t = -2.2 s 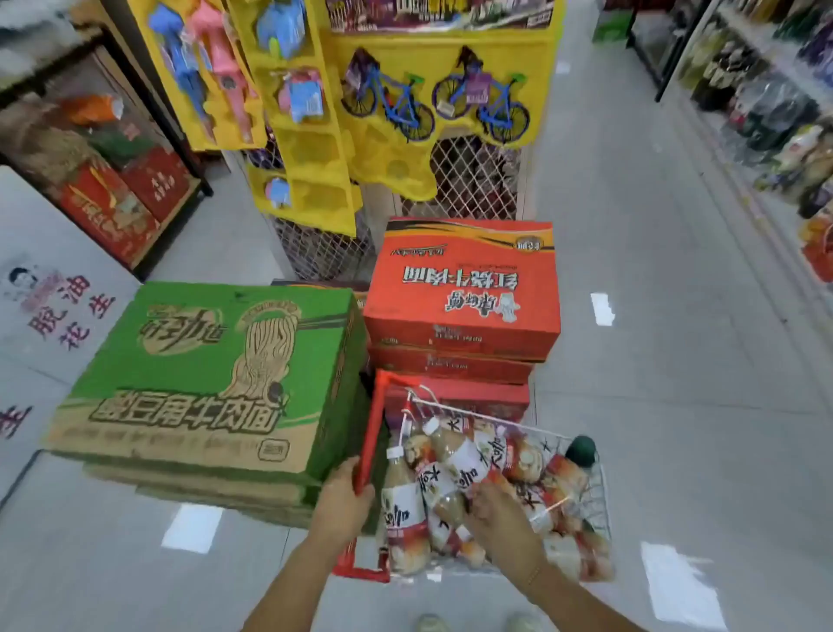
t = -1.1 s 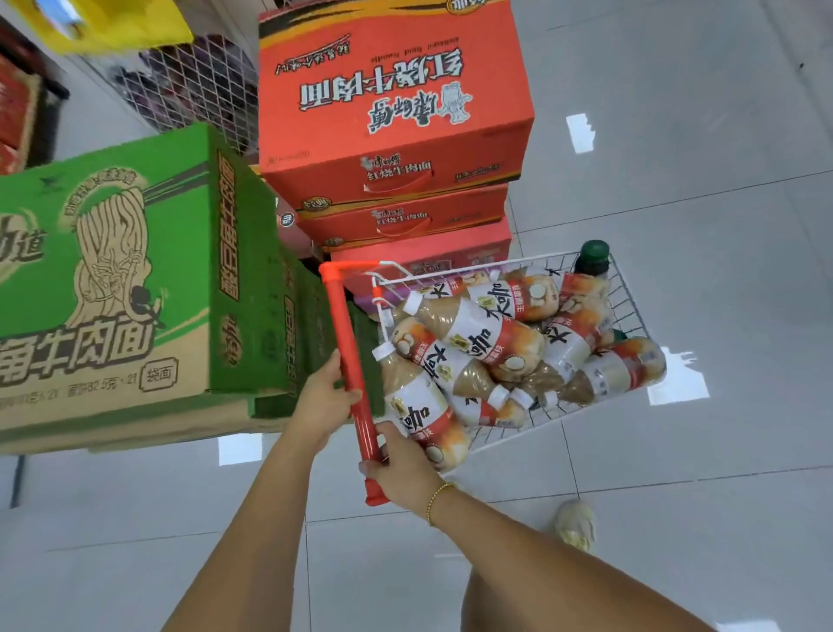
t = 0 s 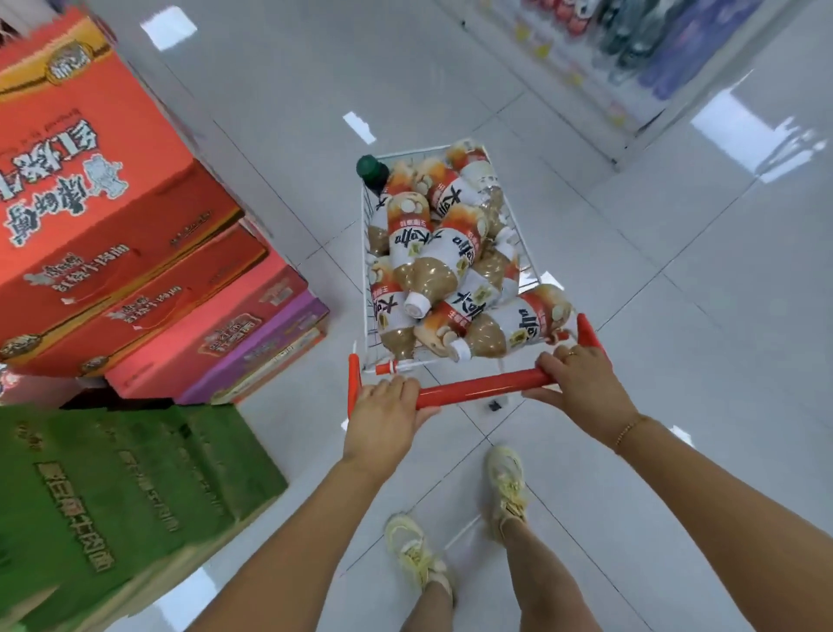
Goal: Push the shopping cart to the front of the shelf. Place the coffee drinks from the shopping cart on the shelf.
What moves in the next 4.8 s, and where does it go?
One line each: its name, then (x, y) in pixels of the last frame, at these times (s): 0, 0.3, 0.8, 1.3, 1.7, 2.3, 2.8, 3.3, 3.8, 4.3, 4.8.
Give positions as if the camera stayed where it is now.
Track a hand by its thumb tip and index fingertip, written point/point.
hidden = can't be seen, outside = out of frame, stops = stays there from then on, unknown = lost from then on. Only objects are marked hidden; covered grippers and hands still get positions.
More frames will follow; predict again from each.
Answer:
wire shopping cart with red handle: (449, 280) (476, 216) (488, 89) outside outside outside outside outside outside stops
white-capped coffee drink bottle: (442, 258) (442, 258) (442, 258) (442, 258) (442, 258) (442, 258) (442, 258) (442, 258) outside outside outside
white-capped coffee drink bottle: (510, 326) (510, 326) (510, 326) (510, 326) (510, 326) (510, 326) (510, 326) (510, 326) outside outside outside
left hand: (435, 404)/(405, 403) (457, 326)/(427, 331) (484, 182)/(458, 193) (479, 62)/(458, 78) outside outside outside outside outside outside outside
right hand: (520, 386)/(547, 377) (539, 316)/(560, 311) (554, 169)/(563, 160) (541, 40)/(547, 38) outside outside outside outside outside outside outside

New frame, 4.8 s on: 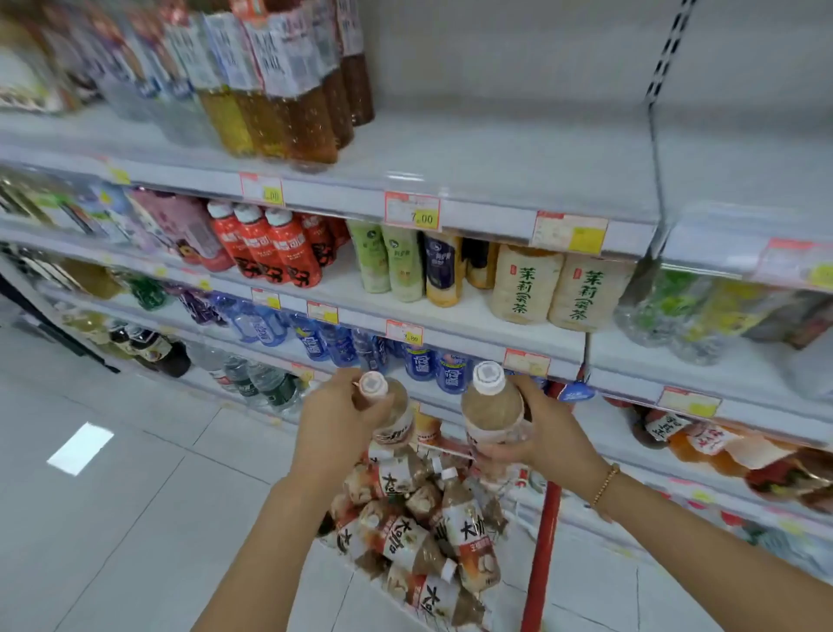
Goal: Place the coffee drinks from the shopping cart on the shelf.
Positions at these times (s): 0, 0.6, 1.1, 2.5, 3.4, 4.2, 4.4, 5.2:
white-capped coffee drink bottle: (388, 412) (466, 73) (459, 95) (419, 57) hidden (433, 56) stops
white-capped coffee drink bottle: (493, 417) (599, 87) (562, 92) (496, 71) (411, 63) (404, 50) stops
white-capped coffee drink bottle: (401, 538) (401, 538) (401, 538) (401, 538) (401, 538) (401, 538) (401, 538) (416, 569)
left hand: (391, 395)/(372, 385) (466, 32)/outside (483, 15)/outside (431, 73)/(415, 62) (386, 113)/(394, 98) (344, 140)/(347, 187) (362, 318)/(350, 353) (384, 552)/(406, 511)
right hand: (477, 451)/(491, 390) (562, 150)/(610, 44) (536, 94)/(573, 63) (482, 109)/(504, 75) (384, 92)/(428, 70) (394, 107)/(409, 108) (397, 288)/(410, 285) (439, 534)/(481, 504)

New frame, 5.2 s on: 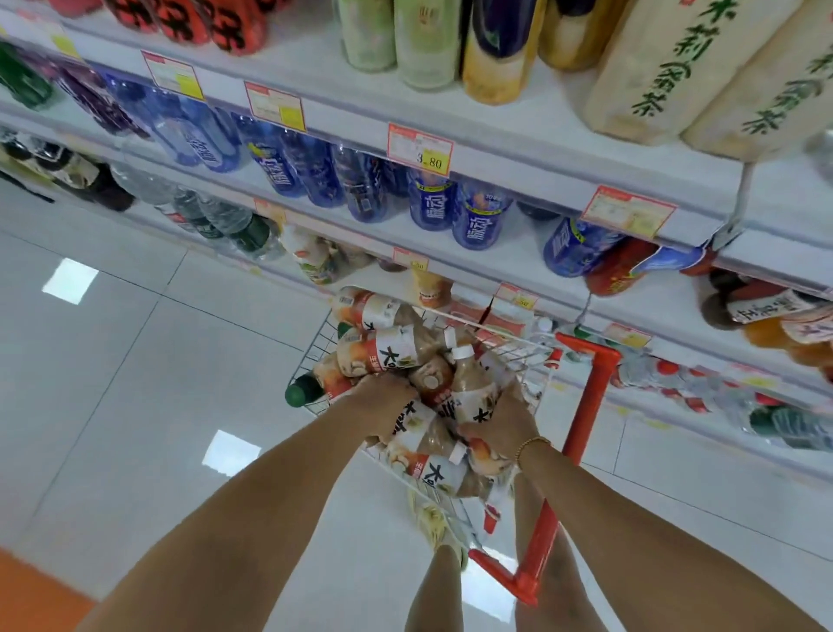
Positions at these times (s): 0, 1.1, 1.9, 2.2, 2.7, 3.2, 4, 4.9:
white-capped coffee drink bottle: (475, 407) hidden hidden hidden hidden outside hidden hidden
white-capped coffee drink bottle: hidden hidden hidden hidden hidden hidden (492, 366) (475, 369)

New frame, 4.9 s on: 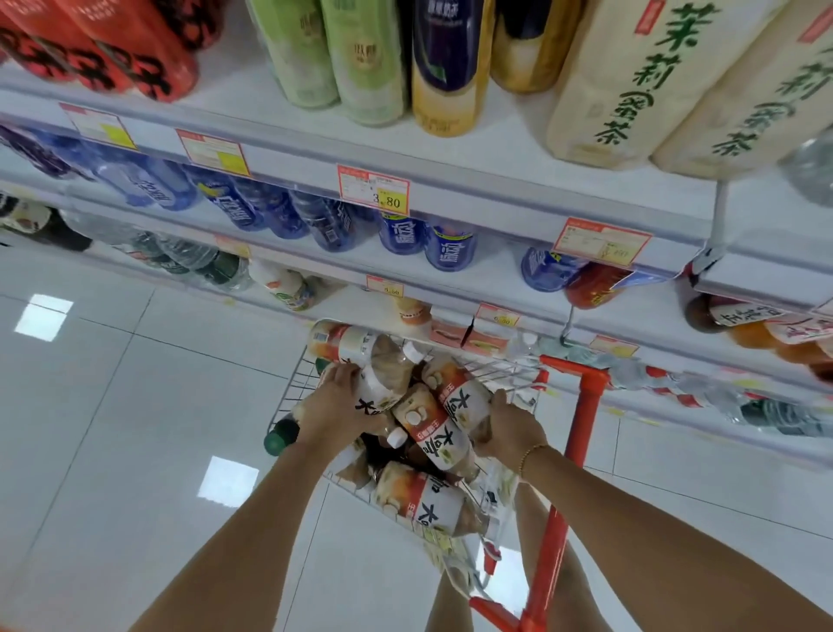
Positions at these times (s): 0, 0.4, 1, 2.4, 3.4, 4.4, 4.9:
white-capped coffee drink bottle: (380, 382) (354, 387) hidden hidden hidden hidden hidden
white-capped coffee drink bottle: (461, 395) (473, 390) hidden outside outside stops
left hand: (389, 424)/(359, 371) (377, 419)/(340, 384) unknown
right hand: (475, 449)/(494, 400) (487, 390)/(504, 394) unknown

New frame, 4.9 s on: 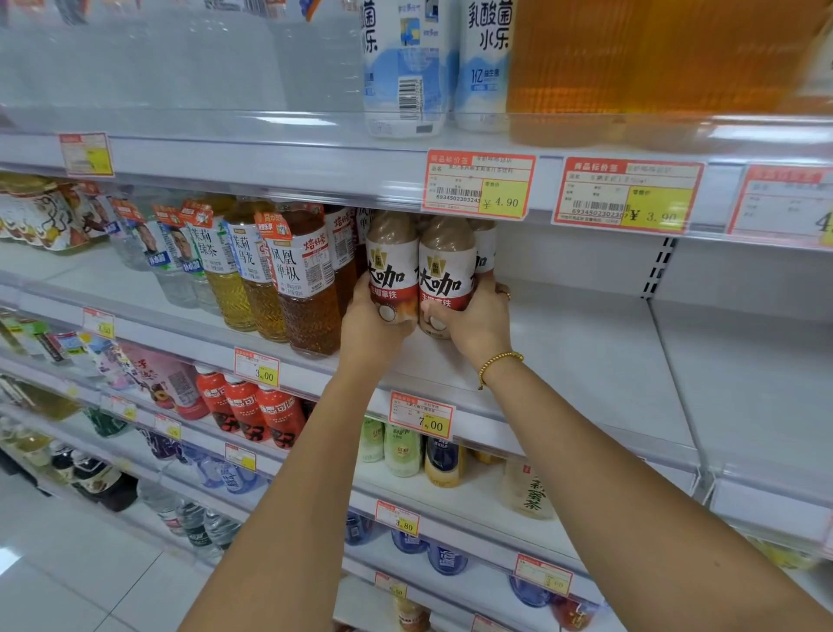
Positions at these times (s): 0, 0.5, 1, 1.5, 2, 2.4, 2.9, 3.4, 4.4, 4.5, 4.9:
white-capped coffee drink bottle: hidden hidden outside outside outside outside outside outside (552, 345) (546, 334) (472, 327)
white-capped coffee drink bottle: outside outside outside outside outside outside outside outside (560, 318) (549, 313) (540, 293)
left hand: (416, 312)/(375, 268) (403, 305)/(366, 284) (386, 449)/(379, 490) outside outside outside outside outside/(345, 619) (535, 334)/(485, 302) (536, 325)/(478, 295) (488, 339)/(440, 313)
right hand: (422, 302)/(466, 273) (422, 302)/(465, 274) (442, 455)/(456, 465) outside outside outside outside outside (583, 244)/(591, 231) (543, 258)/(551, 243) (518, 323)/(551, 297)

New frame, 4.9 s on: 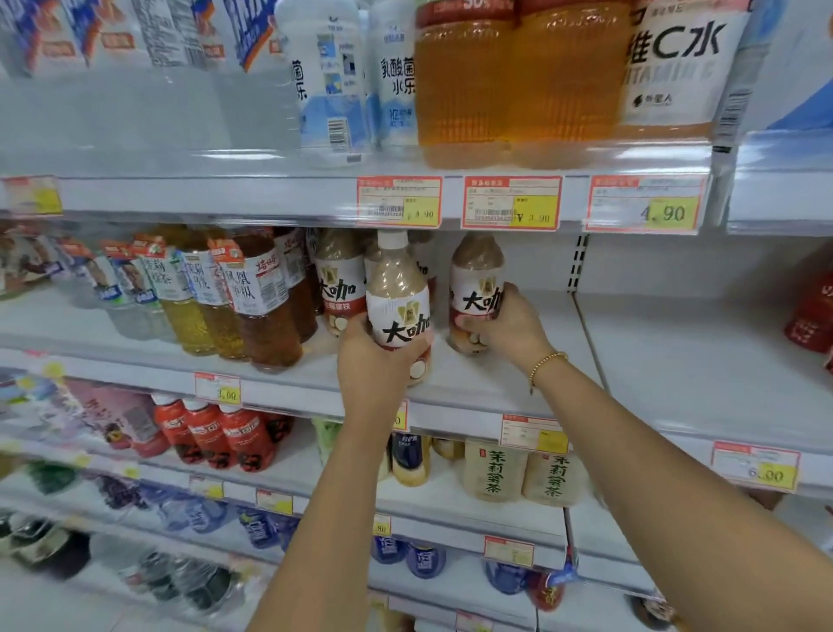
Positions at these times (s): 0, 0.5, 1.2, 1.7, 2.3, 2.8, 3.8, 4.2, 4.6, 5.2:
white-capped coffee drink bottle: (398, 313) (393, 307) (415, 300) (453, 284) (447, 288) (454, 279) (442, 264) (430, 347) hidden hidden
white-capped coffee drink bottle: (475, 293) (445, 277) (455, 264) (463, 264) (471, 264) (471, 258) (469, 245) hidden hidden hidden
left hand: (429, 335)/(387, 317) (418, 343)/(382, 312) (435, 349)/(400, 312) (476, 321)/(425, 306) (465, 323)/(426, 321) (472, 310)/(443, 310) (401, 332)/(397, 326) (385, 623)/(385, 629) outside outside
right hand: (457, 321)/(484, 296) (428, 290)/(451, 276) (442, 270)/(461, 264) (483, 294)/(471, 271) (449, 270)/(470, 264) (481, 307)/(466, 292) (435, 288)/(457, 285) (433, 561)/(437, 552) outside outside

